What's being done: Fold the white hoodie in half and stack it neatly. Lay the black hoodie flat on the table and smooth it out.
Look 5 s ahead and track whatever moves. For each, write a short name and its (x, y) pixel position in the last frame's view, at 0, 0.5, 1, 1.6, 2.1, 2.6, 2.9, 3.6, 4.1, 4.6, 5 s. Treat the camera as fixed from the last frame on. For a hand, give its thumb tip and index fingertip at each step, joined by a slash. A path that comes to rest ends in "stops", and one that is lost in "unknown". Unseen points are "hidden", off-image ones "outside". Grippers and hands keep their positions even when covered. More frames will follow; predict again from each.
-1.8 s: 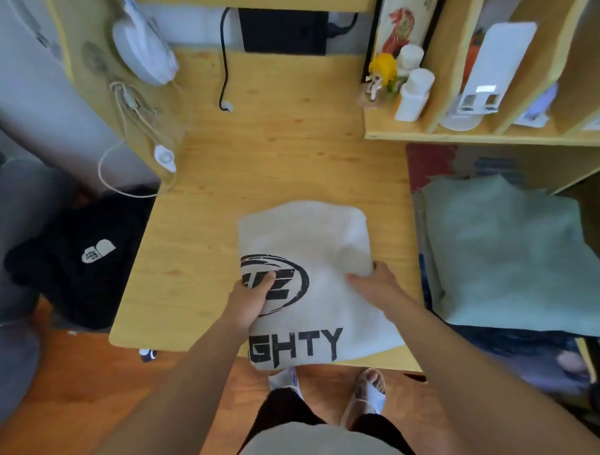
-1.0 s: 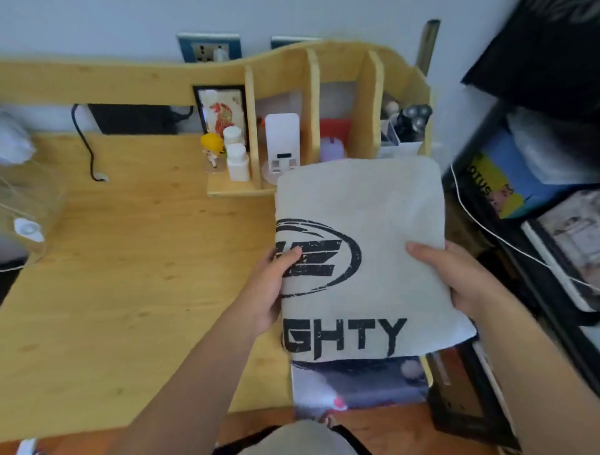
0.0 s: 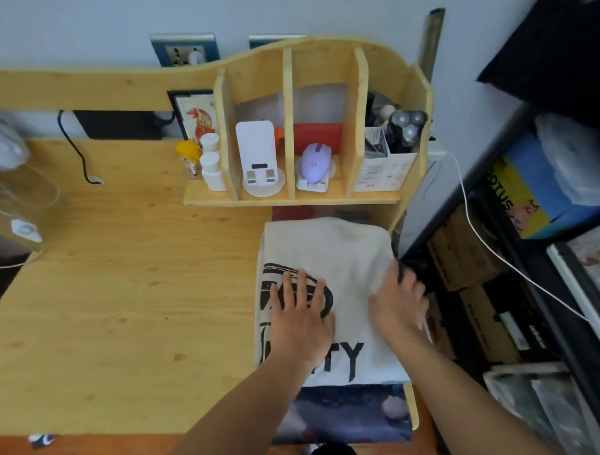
left hand: (332, 308)/(318, 274) (323, 306)/(306, 270) (324, 303)/(305, 270) (51, 435)/(52, 400) outside outside outside outside outside outside unknown
right hand: (374, 294)/(394, 264) (352, 260)/(361, 242) (357, 292)/(366, 271) (130, 353)/(139, 322) outside outside outside outside outside outside unknown

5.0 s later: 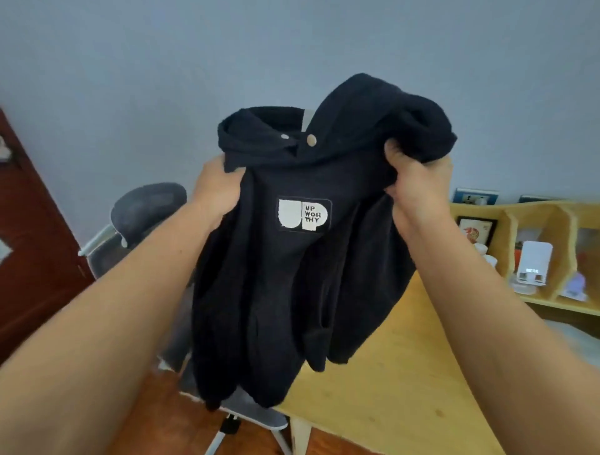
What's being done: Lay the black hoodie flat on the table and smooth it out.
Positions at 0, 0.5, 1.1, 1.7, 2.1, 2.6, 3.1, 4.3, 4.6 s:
black hoodie with white logo: (305, 249) (400, 305) (392, 391) (397, 359) (400, 353) (388, 370) (372, 357) (379, 356) (382, 356)
left hand: (246, 158)/(254, 165) (345, 175)/(351, 183) (352, 398)/(339, 396) (360, 298)/(362, 288) (379, 307)/(370, 293) (322, 342)/(318, 333) (280, 315)/(272, 303) (343, 386)/(354, 361) (339, 373)/(353, 364)
right hand: (383, 143)/(400, 131) (534, 183)/(542, 181) (472, 404)/(478, 409) (461, 318)/(458, 319) (434, 306)/(427, 293) (473, 367)/(481, 343) (463, 380)/(469, 354) (490, 343)/(494, 355) (535, 293)/(541, 290)

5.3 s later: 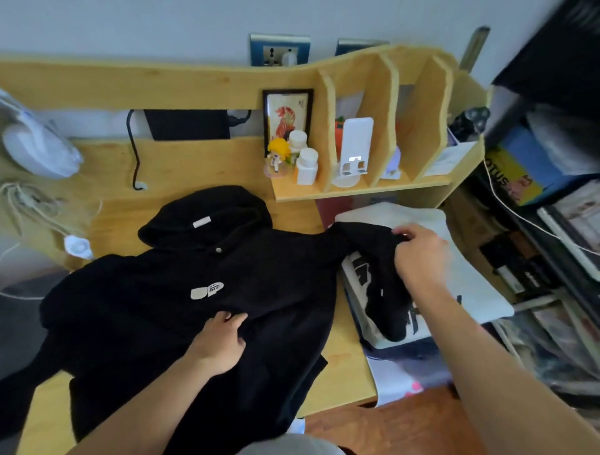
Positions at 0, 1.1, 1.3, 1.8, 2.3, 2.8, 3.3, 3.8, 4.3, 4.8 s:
black hoodie with white logo: (202, 333) (209, 338) (193, 357) (193, 381) (199, 379) (197, 388) (201, 378) (191, 400) (194, 395) (190, 407)
left hand: (240, 335)/(244, 309) outside outside outside outside outside outside outside outside outside
right hand: (415, 248)/(397, 228) (308, 367)/(306, 365) (356, 420)/(349, 410) (340, 405)/(338, 416) outside/(278, 421) outside/(298, 454) outside/(285, 435) outside/(321, 440) outside/(271, 439) outside/(266, 435)

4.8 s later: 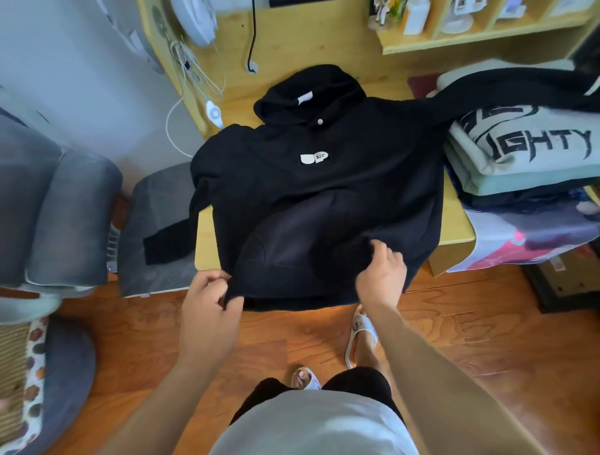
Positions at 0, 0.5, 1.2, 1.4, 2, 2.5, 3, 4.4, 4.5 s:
black hoodie with white logo: (324, 195) (326, 209) (326, 202) (325, 215) (325, 201) (323, 191) (321, 173) (322, 181) (321, 177)
left hand: (233, 293)/(236, 297) (239, 340)/(244, 321) (289, 144)/(284, 140) (287, 179)/(286, 164) (268, 145)/(266, 141) (260, 116)/(260, 115) (281, 124)/(267, 116) (248, 253)/(248, 236) (237, 235)/(238, 234)
right hand: (370, 274)/(375, 244) (474, 313)/(462, 300) (344, 96)/(345, 86) (334, 99)/(356, 70) (349, 106)/(355, 85) (368, 114)/(363, 104) (347, 128)/(352, 112) (431, 234)/(444, 211) (393, 205)/(406, 178)

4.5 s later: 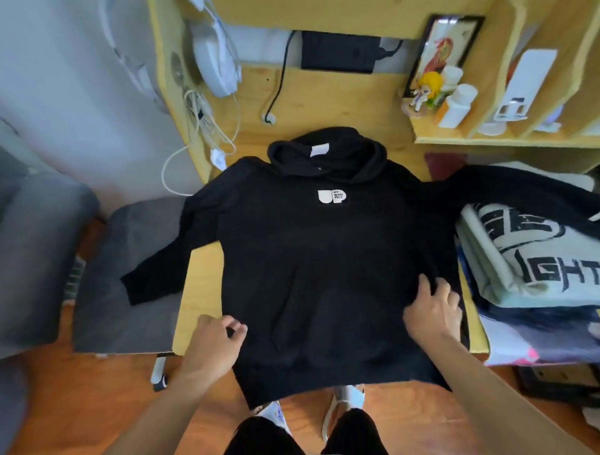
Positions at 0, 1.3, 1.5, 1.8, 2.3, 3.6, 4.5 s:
left hand: (231, 320)/(231, 315) (220, 377)/(219, 355) (174, 341)/(154, 335) (166, 319)/(161, 327) (182, 303)/(169, 309) (275, 338)/(257, 349) (342, 354)/(344, 314)
right hand: (411, 308)/(426, 277) (284, 241)/(280, 220) (259, 227)/(253, 217) (240, 215)/(224, 195) (230, 206)/(234, 178) (509, 254)/(513, 238) (531, 395)/(507, 351)

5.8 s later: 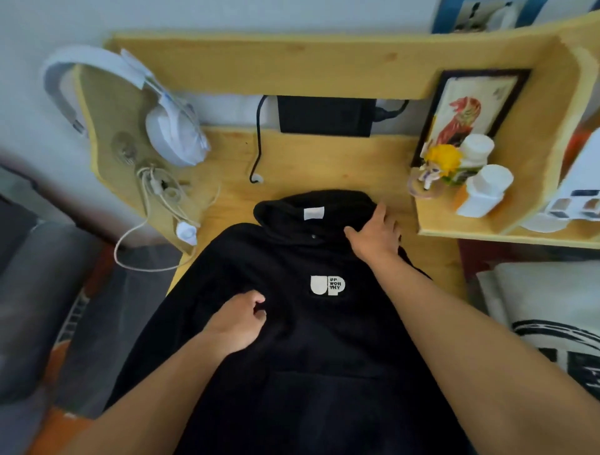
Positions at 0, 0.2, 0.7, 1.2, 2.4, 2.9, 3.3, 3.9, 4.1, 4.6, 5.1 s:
black hoodie with white logo: (319, 342) (314, 346) (307, 386) (309, 397) (324, 431) (320, 437) (322, 411) (336, 384) (352, 409) (337, 418) (328, 450)
left hand: (263, 307)/(263, 296) (252, 294)/(246, 272) (263, 362)/(260, 343) (227, 410)/(247, 376) (306, 364)/(355, 294) (380, 390)/(328, 271) (313, 261)/(347, 279) (322, 339)/(296, 249) (342, 389)/(340, 333) (258, 278)/(311, 313) outside
right hand: (353, 230)/(381, 207) (370, 255)/(356, 240) (386, 401)/(414, 380) outside (335, 341)/(397, 269) (378, 273)/(427, 303) (315, 400)/(344, 245) outside/(516, 159) outside/(525, 201) outside/(374, 429) (348, 420)/(340, 429)

